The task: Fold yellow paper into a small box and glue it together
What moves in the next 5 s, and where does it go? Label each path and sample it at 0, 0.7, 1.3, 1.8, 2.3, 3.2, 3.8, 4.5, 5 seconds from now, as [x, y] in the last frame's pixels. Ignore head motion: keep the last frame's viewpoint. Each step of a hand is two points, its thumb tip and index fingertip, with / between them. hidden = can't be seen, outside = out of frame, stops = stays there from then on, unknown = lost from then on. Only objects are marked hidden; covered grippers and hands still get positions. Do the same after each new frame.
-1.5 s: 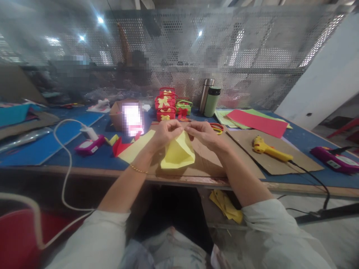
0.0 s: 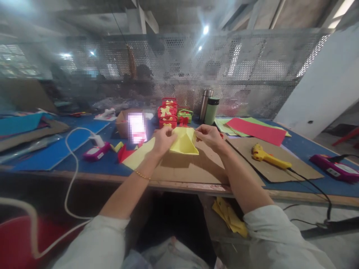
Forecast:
folded yellow paper box: [184, 142] [184, 142] [185, 140] [185, 140] [184, 140] [184, 142] [179, 150] [178, 154] [177, 155]
left hand: [177, 135]/[173, 135] [175, 132]/[175, 127] [177, 131]/[175, 131] [177, 132]/[175, 130] [176, 132]/[173, 130] [174, 131]/[174, 128] [181, 130]/[181, 129] [184, 137]/[182, 141] [183, 138]/[182, 142]
right hand: [192, 133]/[195, 135] [190, 130]/[195, 135] [190, 133]/[194, 133] [191, 133]/[194, 132] [190, 131]/[192, 134] [191, 132]/[195, 134] [187, 135]/[191, 139] [186, 137]/[188, 142] [185, 139]/[189, 143]

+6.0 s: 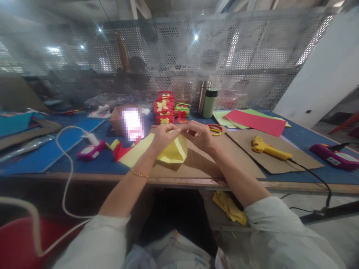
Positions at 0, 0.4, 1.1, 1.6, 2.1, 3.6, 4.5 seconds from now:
folded yellow paper box: [174, 150] [175, 150] [175, 149] [174, 149] [175, 151] [179, 149] [182, 137]
left hand: [179, 131]/[178, 135] [179, 131]/[178, 136] [180, 130]/[177, 135] [179, 129]/[178, 135] [182, 130]/[178, 137] [186, 129]/[182, 133] [176, 127]/[173, 130]
right hand: [181, 132]/[180, 135] [182, 133]/[180, 136] [182, 133]/[177, 134] [183, 129]/[181, 131] [181, 132]/[188, 139] [183, 128]/[190, 134] [190, 121]/[192, 125]

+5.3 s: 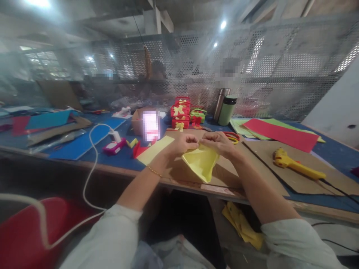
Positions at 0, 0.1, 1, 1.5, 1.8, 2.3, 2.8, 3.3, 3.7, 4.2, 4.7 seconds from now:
folded yellow paper box: [201, 161] [200, 161] [196, 143] stops
left hand: [203, 146]/[199, 147] [204, 145]/[199, 147] [197, 133]/[193, 135] [197, 133]/[196, 135] [195, 132]/[196, 133] [195, 132]/[196, 133] [197, 134]/[199, 134] stops
right hand: [199, 141]/[208, 148] [199, 139]/[207, 146] [201, 130]/[202, 133] [201, 132]/[203, 135] [200, 133]/[200, 134] [201, 133]/[201, 138] [202, 134]/[200, 131] [204, 135]/[200, 135] [204, 134]/[200, 137] [202, 136]/[200, 138] [200, 134]/[201, 137]

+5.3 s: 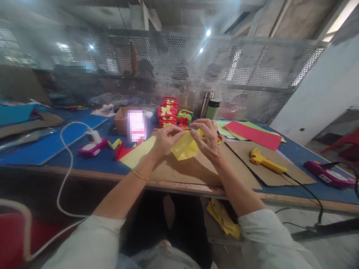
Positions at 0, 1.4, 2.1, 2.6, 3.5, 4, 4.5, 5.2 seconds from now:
yellow hot glue gun: [264, 161] [264, 161] [264, 161] [264, 161] [264, 161] [258, 156] [247, 153] [222, 146]
left hand: [185, 134]/[183, 135] [187, 136]/[185, 137] [188, 136]/[186, 138] [188, 135]/[186, 136] [186, 133]/[184, 134] [186, 134]/[183, 135] [188, 137]/[186, 140] [189, 139]/[190, 140]
right hand: [191, 131]/[189, 129] [191, 133]/[189, 131] [189, 134]/[187, 137] [188, 134]/[186, 135] [206, 137]/[198, 133] [263, 156]/[264, 159] unknown

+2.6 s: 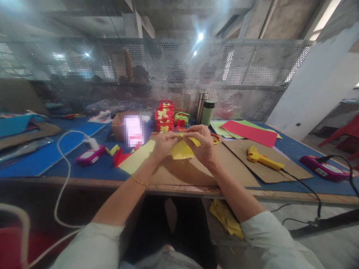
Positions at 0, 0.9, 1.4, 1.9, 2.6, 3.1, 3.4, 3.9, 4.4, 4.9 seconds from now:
yellow hot glue gun: [262, 158] [262, 158] [254, 154] [243, 152] [218, 147] [215, 148] stops
left hand: [184, 138]/[183, 138] [182, 136]/[180, 137] [183, 137]/[180, 138] [185, 140]/[183, 142] [186, 141]/[186, 143] stops
right hand: [185, 137]/[183, 138] [202, 139]/[194, 135] [260, 153]/[261, 157] unknown

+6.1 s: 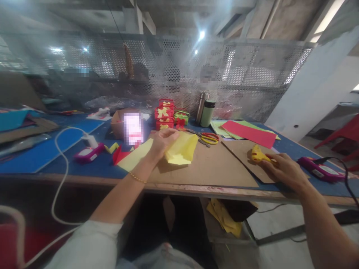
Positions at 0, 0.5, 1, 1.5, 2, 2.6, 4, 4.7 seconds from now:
folded yellow paper box: [181, 149] [182, 150] [182, 149] [180, 150] [185, 139] [186, 136] [192, 136] [194, 136]
yellow hot glue gun: [260, 156] [261, 158] [267, 160] stops
left hand: [180, 135]/[178, 135] [180, 134]/[177, 134] [179, 132]/[176, 133] [180, 132]/[179, 129] [180, 134]/[178, 134] [192, 132]/[188, 135] [193, 140]/[189, 140] [194, 140]/[191, 142]
right hand: [261, 161]/[263, 159] [261, 161]/[263, 158] [204, 146]/[198, 138] [189, 144]/[194, 150] [193, 136]/[201, 146] [191, 139]/[191, 139] [196, 139]/[197, 142] [198, 136]/[199, 142]

